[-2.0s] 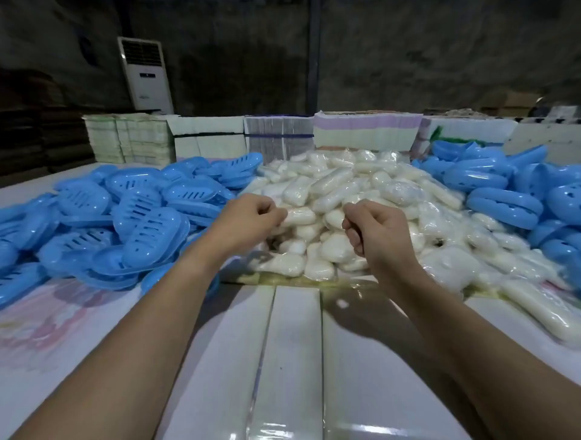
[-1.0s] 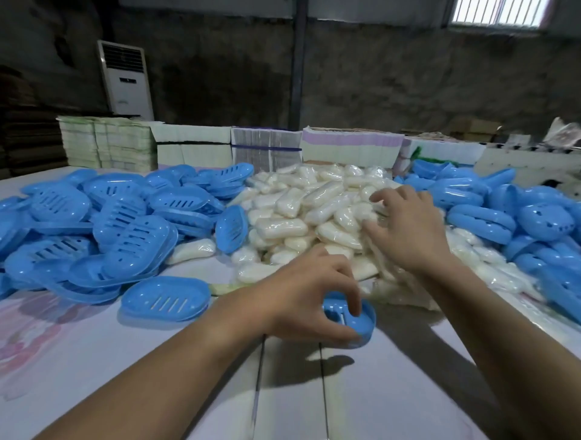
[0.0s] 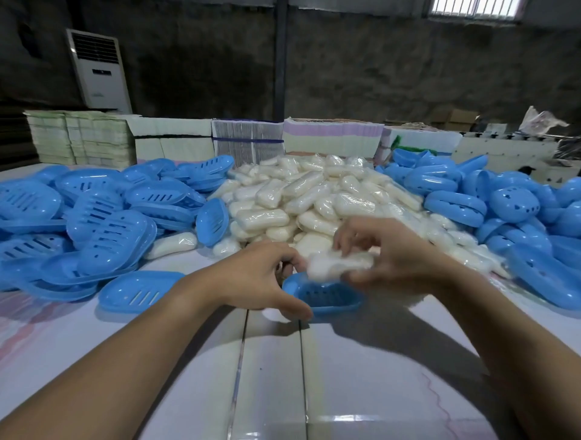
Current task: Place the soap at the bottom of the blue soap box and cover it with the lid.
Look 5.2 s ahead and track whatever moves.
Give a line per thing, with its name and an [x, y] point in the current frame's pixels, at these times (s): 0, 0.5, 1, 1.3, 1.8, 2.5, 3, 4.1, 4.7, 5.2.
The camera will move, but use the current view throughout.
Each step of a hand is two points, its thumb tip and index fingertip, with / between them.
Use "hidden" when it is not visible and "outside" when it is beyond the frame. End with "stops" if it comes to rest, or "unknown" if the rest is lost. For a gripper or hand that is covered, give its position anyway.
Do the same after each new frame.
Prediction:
blue slotted soap box base: [323, 295] [323, 305] [318, 304] [318, 306] [313, 306] [315, 305] [323, 308] [321, 310] [314, 322] [316, 319]
wrapped white soap bar: [338, 265] [323, 290] [314, 288] [319, 291] [324, 290] [319, 290] [306, 292] hidden hidden hidden
blue lid with heart holes: [545, 275] [545, 275] [545, 275] [545, 275] [514, 246] [347, 213] [337, 263] [321, 284] [315, 294] [310, 296]
left hand: [312, 313]/[304, 278] [313, 315]/[304, 277] [310, 314]/[300, 280] [312, 317]/[305, 280] [315, 319]/[316, 277] [313, 316]/[300, 280] [313, 314]/[286, 282] [313, 297]/[316, 266] [299, 328]/[311, 283] [302, 322]/[316, 285]
right hand: [346, 279]/[346, 257] [359, 302]/[349, 282] [341, 292]/[333, 282] [349, 271]/[344, 265] [515, 259]/[513, 235] [358, 195]/[368, 163] [331, 286]/[320, 239] [335, 311]/[309, 259] [326, 324]/[300, 265] [324, 335]/[295, 270]

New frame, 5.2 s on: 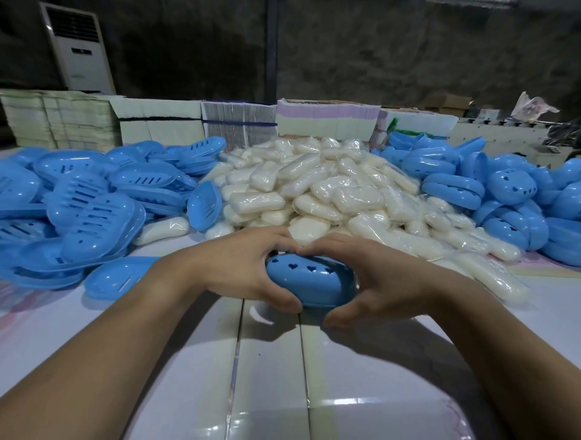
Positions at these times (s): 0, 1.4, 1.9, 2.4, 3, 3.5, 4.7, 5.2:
blue slotted soap box base: [313, 303] hidden hidden outside stops
blue lid with heart holes: [310, 278] [542, 233] outside outside stops
blue slotted soap box base: [204, 206] [204, 206] hidden hidden [203, 189] [246, 175] [308, 279] [304, 287]
wrapped white soap bar: hidden hidden hidden hidden hidden hidden [304, 228] [299, 276]
left hand: [302, 305]/[314, 268] [310, 253]/[314, 232] unknown
right hand: [323, 319]/[293, 253] [528, 243]/[542, 223] unknown

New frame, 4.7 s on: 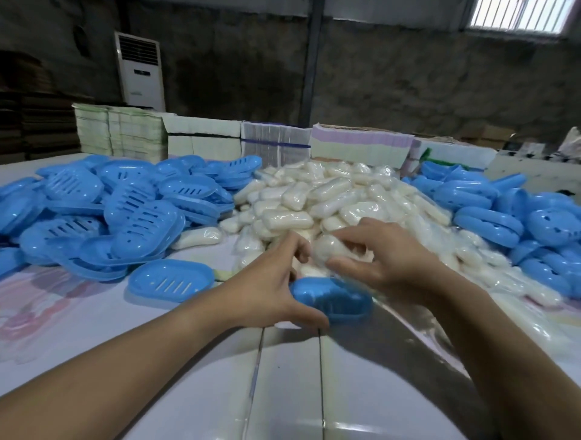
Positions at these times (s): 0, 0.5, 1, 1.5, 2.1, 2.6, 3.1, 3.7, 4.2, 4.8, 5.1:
blue slotted soap box base: [331, 299] [327, 307] [326, 312] [331, 311] [339, 311] [334, 312] [335, 314] [334, 318] [334, 323] [329, 323] [329, 320]
wrapped white soap bar: [332, 249] [323, 296] [325, 295] [331, 296] [340, 297] [332, 297] [336, 299] [330, 309] hidden hidden hidden
blue lid with heart holes: [554, 227] [554, 227] [554, 227] [554, 227] [554, 227] [556, 217] [443, 197] [342, 288] [339, 293] [331, 298] [331, 299]
left hand: [330, 322]/[315, 257] [326, 322]/[317, 263] [304, 305]/[301, 279] [313, 307]/[306, 288] [317, 307]/[314, 285] [304, 310]/[295, 283] [314, 310]/[306, 281] [309, 325]/[323, 266] [319, 318]/[329, 263] [310, 326]/[325, 275] [310, 320]/[319, 274]
right hand: [326, 256]/[321, 246] [348, 308]/[332, 287] [356, 305]/[341, 284] [354, 306]/[349, 287] [443, 205]/[442, 191] [528, 228]/[531, 226] [445, 213]/[452, 180] [367, 305]/[340, 274] [361, 316]/[345, 287] [349, 322]/[335, 288] [355, 339]/[335, 281]

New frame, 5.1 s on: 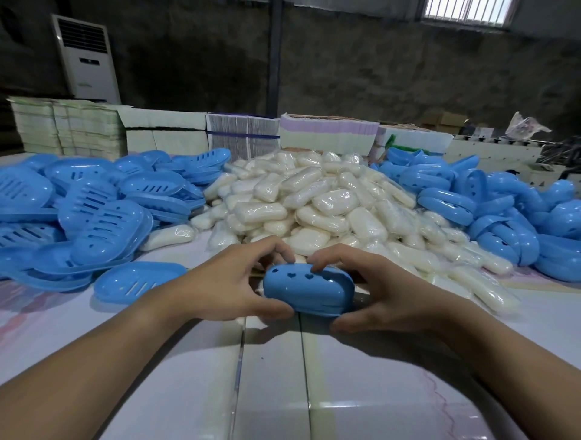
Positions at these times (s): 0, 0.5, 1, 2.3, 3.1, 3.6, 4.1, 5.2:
blue slotted soap box base: [309, 308] [300, 285] [304, 277] hidden outside hidden hidden hidden
blue lid with heart holes: [309, 287] [301, 270] [312, 265] hidden outside hidden hidden hidden
blue slotted soap box base: [109, 231] [109, 231] [109, 231] [109, 231] [109, 231] [109, 231] [100, 214] [276, 288]
left hand: [289, 310]/[296, 264] [294, 291]/[289, 268] [298, 282]/[292, 251] unknown
right hand: [334, 323]/[312, 269] [315, 290]/[304, 255] [324, 273]/[312, 235] unknown

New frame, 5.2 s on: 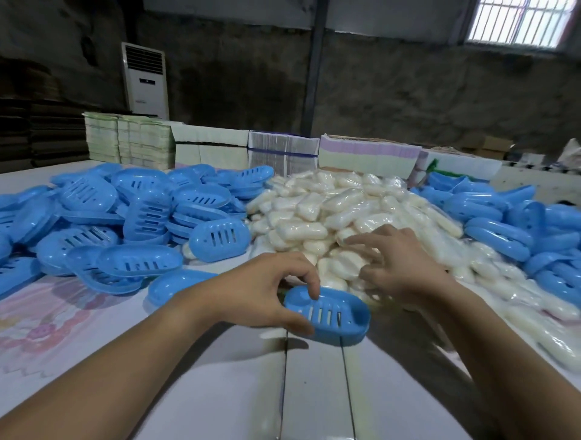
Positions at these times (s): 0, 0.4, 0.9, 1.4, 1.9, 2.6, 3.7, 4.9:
blue slotted soap box base: [327, 313] [332, 313] [333, 303] [332, 321] [329, 324] [330, 323] [320, 326] [325, 326]
wrapped white soap bar: hidden [356, 270] [366, 266] [335, 301] [329, 305] [327, 307] [332, 308] hidden
blue lid with heart holes: [499, 234] [499, 234] [499, 234] [499, 234] [499, 234] [499, 234] [491, 233] [337, 300]
left hand: [314, 328]/[317, 298] [318, 328]/[321, 286] [318, 324]/[310, 268] [319, 334]/[312, 280] [319, 336]/[315, 281] [320, 336]/[315, 292] [315, 352]/[323, 281] [317, 333]/[333, 261]
right hand: [359, 267]/[340, 239] [348, 284]/[337, 264] [374, 252]/[373, 242] [353, 299]/[337, 270] [359, 321]/[346, 288] [349, 310]/[342, 296] [486, 232]/[508, 230] [341, 326]/[342, 285]

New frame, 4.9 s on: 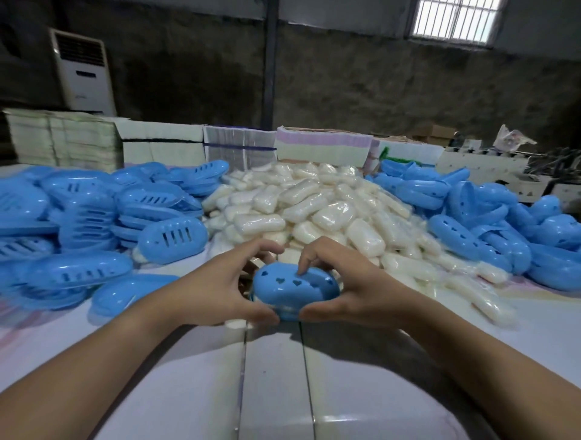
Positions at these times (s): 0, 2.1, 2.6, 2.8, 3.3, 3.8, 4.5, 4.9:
blue slotted soap box base: [292, 315] hidden hidden outside hidden hidden hidden hidden
blue lid with heart holes: [295, 287] hidden hidden outside hidden hidden hidden hidden
blue slotted soap box base: [172, 239] [172, 239] [172, 239] [172, 239] [172, 239] [178, 236] [300, 315] [304, 311]

